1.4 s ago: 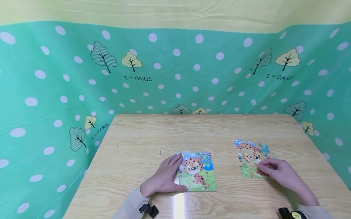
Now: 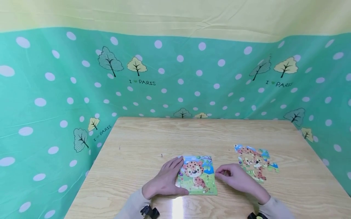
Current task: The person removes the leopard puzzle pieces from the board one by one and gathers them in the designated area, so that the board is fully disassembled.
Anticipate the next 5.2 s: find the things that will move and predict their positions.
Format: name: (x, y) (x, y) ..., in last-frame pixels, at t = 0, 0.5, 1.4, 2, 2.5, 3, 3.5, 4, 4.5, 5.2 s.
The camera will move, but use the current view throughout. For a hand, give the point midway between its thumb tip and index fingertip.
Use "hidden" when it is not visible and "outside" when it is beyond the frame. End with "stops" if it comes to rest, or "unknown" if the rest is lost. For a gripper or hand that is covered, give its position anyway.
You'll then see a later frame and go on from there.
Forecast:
green leopard puzzle piece: (224, 174) (207, 181) (205, 181) (203, 182) (204, 182) (208, 182) (215, 178) (225, 174) (235, 173) hidden
right hand: (214, 178) (203, 182) (203, 184) (205, 179) (207, 180) (208, 176) (215, 169) (225, 167) (234, 165) unknown

